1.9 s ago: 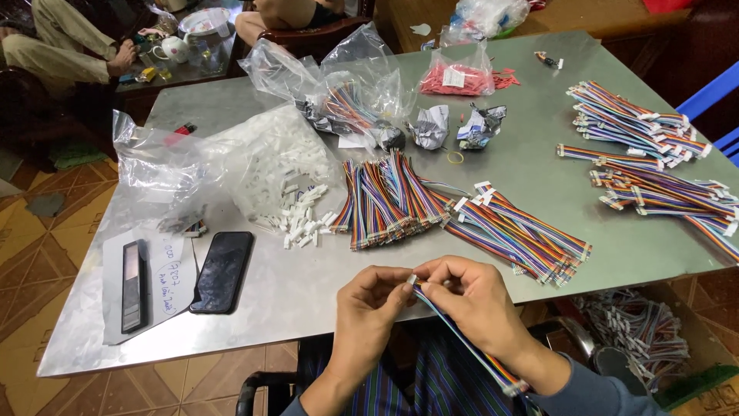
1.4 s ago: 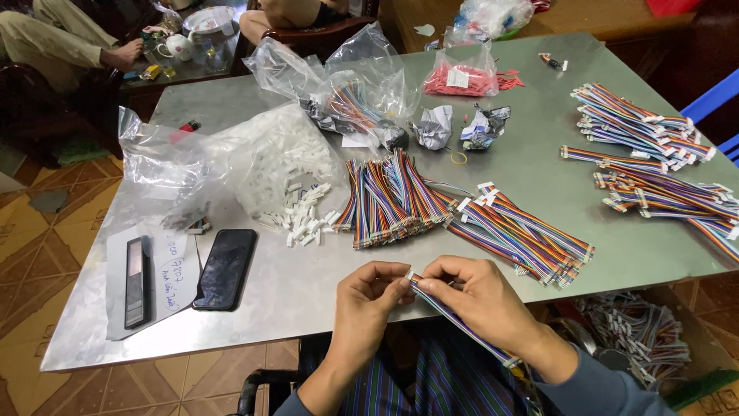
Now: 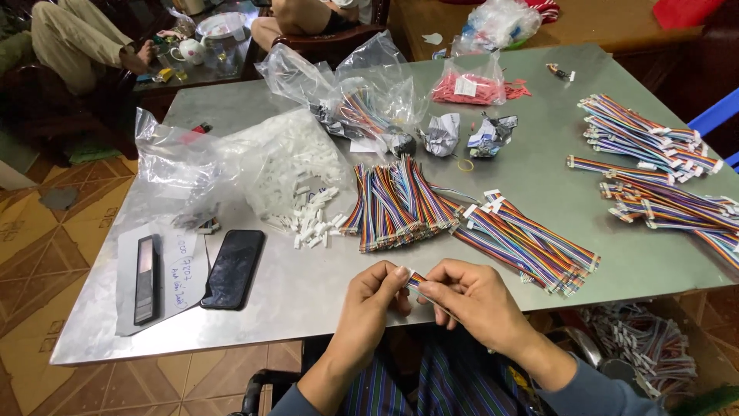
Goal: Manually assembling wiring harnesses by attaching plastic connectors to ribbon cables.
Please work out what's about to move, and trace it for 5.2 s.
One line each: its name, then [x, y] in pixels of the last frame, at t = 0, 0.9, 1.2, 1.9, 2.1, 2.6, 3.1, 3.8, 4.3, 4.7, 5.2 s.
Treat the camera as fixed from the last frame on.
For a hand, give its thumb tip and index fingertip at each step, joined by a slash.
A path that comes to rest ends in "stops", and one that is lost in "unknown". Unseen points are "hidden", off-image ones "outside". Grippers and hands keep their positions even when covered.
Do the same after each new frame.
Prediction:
rainbow ribbon cable: [420, 281] [450, 324] [451, 328] [464, 331] [465, 329] [475, 223] hidden hidden hidden hidden hidden
rainbow ribbon cable: hidden hidden hidden hidden hidden hidden hidden [440, 233] [431, 237] [431, 240] [441, 249]
left hand: [405, 268]/[405, 295] [407, 266]/[405, 292] [404, 264]/[403, 292] [407, 284]/[425, 277] [406, 285]/[427, 278] [414, 272]/[420, 280] [417, 277]/[419, 287] [424, 286]/[420, 291] [421, 287]/[417, 299] [420, 287]/[416, 298] [430, 299]/[423, 311]
right hand: [421, 287]/[424, 300] [416, 287]/[420, 296] [413, 296]/[421, 303] [423, 290]/[424, 296] [424, 288]/[425, 294] [474, 231]/[475, 231] [443, 213]/[448, 201] [429, 281]/[439, 289] [424, 283]/[426, 293] [425, 283]/[423, 285] [420, 288]/[418, 283]

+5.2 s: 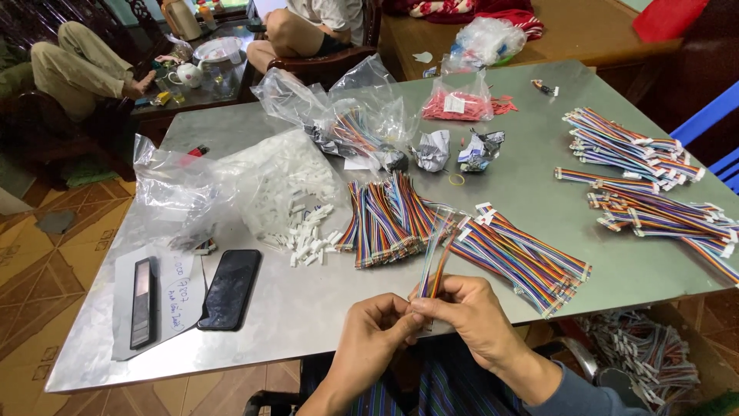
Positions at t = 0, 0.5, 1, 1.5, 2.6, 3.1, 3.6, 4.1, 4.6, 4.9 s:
rainbow ribbon cable: [433, 263] [435, 268] [461, 300] [437, 348] [451, 329] [431, 290] [430, 290] [422, 294] stops
left hand: [424, 313]/[417, 326] [429, 320]/[421, 329] [454, 351]/[446, 359] [413, 303]/[410, 305] [321, 257]/[318, 256] [401, 298]/[405, 290] [402, 293]/[406, 290] [401, 290]/[404, 295] [393, 287]/[401, 275] [396, 285]/[404, 271]
right hand: [413, 302]/[412, 297] [418, 295]/[421, 293] [455, 259]/[458, 262] [407, 319]/[423, 328] [413, 306]/[420, 313] [418, 301]/[427, 310] [418, 295]/[425, 309] [413, 300]/[415, 308] [419, 296]/[425, 310] [415, 300]/[427, 316]

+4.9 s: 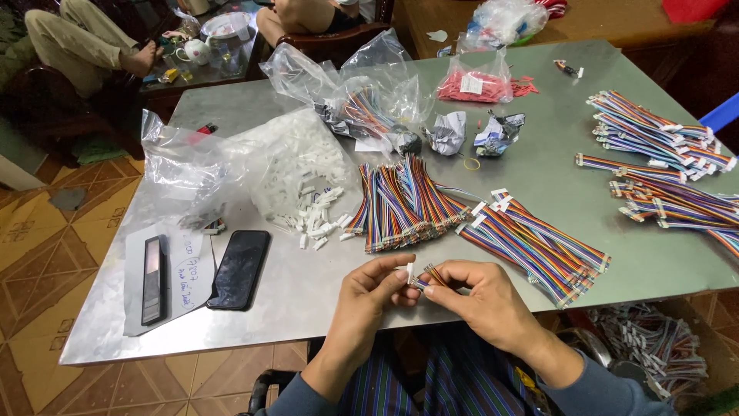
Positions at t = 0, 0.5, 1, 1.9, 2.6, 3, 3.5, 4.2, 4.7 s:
rainbow ribbon cable: [434, 280] [436, 283] [433, 285] [468, 286] [440, 252] [444, 253] [470, 291] [459, 342] [435, 280]
left hand: [407, 271]/[415, 257] [410, 274]/[418, 262] [412, 279]/[422, 265] [421, 289]/[421, 278] [443, 301]/[447, 312] [444, 302]/[447, 316] [471, 334]/[465, 347] [427, 287]/[421, 290] [413, 276]/[414, 289]
right hand: [426, 287]/[438, 303] [427, 287]/[447, 304] [426, 293]/[451, 311] [456, 251]/[447, 251] [430, 284]/[423, 280] [428, 287]/[423, 281] [457, 256]/[463, 262] [420, 305]/[449, 316] [417, 289]/[423, 298]

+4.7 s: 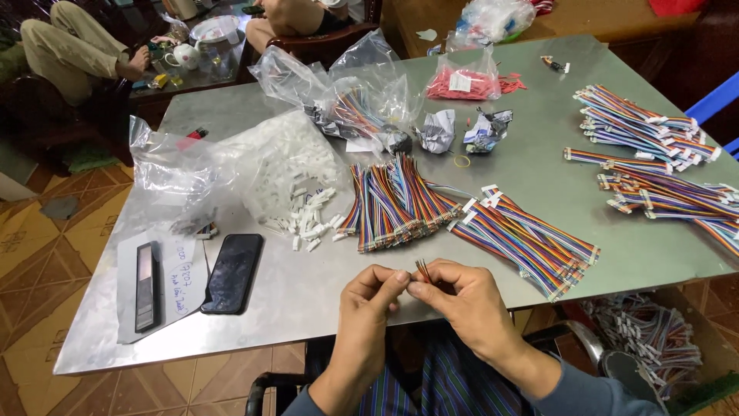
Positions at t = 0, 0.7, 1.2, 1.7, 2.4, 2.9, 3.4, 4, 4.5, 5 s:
rainbow ribbon cable: [426, 276] [439, 266] [432, 270] [429, 274] [431, 274] [430, 272] [428, 272] [429, 271] [440, 262] [446, 257]
left hand: [405, 273]/[406, 286] [389, 276]/[389, 276] [402, 267]/[406, 260] [408, 270]/[412, 261] [407, 269]/[412, 261] [398, 270]/[408, 272] [407, 266]/[409, 276] [408, 266]/[409, 277] [404, 267]/[403, 258] [395, 274]/[400, 262]
right hand: [409, 285]/[415, 295] [426, 274]/[447, 289] [425, 277]/[431, 293] [421, 283]/[437, 297] [421, 283]/[444, 300] [421, 280]/[441, 297] [417, 280]/[432, 296] [419, 279]/[436, 296] [427, 270]/[438, 287] [434, 261]/[427, 268]

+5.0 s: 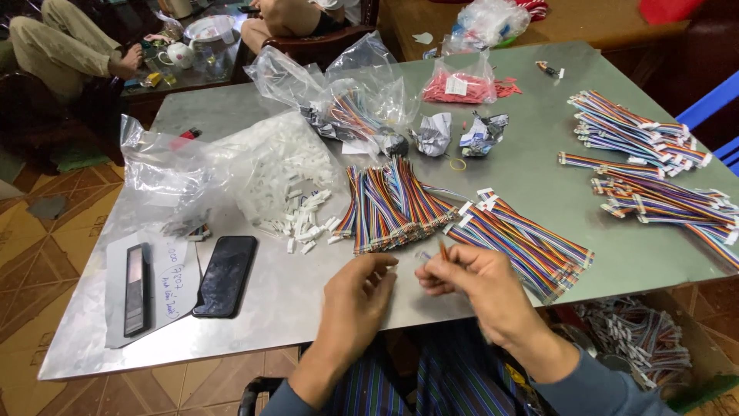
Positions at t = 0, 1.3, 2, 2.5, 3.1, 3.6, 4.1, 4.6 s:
rainbow ribbon cable: [442, 260] [424, 248] [456, 292] [442, 337] [439, 318] [466, 294] [438, 271] [420, 281]
white plastic connector: hidden [386, 275] [386, 275] [386, 275] [386, 275] [386, 275] [397, 271] [405, 273]
left hand: [391, 277]/[396, 264] [424, 293]/[422, 309] [450, 329]/[445, 341] [413, 284]/[415, 282] [403, 277]/[400, 291] [379, 280]/[381, 264] [394, 273]/[396, 269] [403, 273]/[407, 262]
right hand: [431, 264]/[424, 271] [423, 280]/[426, 285] [447, 254]/[448, 258] [409, 303]/[435, 314] [405, 290]/[413, 301] [428, 273]/[429, 272] [423, 278]/[431, 290] [419, 283]/[420, 295]

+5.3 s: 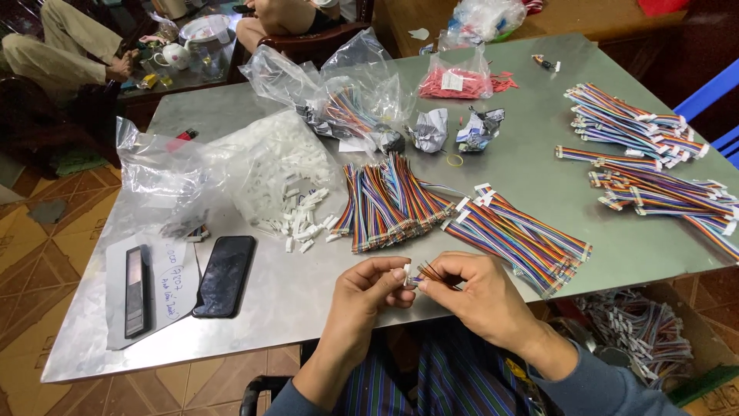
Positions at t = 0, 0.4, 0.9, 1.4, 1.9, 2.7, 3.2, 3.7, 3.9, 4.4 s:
left hand: [405, 273]/[408, 264] [405, 277]/[408, 264] [400, 274]/[406, 262] [404, 276]/[408, 264] [407, 282]/[412, 267] [406, 278]/[409, 265] [405, 278]/[408, 263] [401, 272]/[406, 258] [405, 268]/[406, 284] [397, 267]/[401, 276]
right hand: [420, 283]/[437, 298] [420, 281]/[449, 297] [419, 283]/[423, 296] [419, 284]/[428, 298] [422, 288]/[427, 295] [416, 281]/[422, 297] [417, 282]/[421, 294] [415, 279]/[420, 294] [412, 282]/[411, 293] [407, 278]/[409, 286]

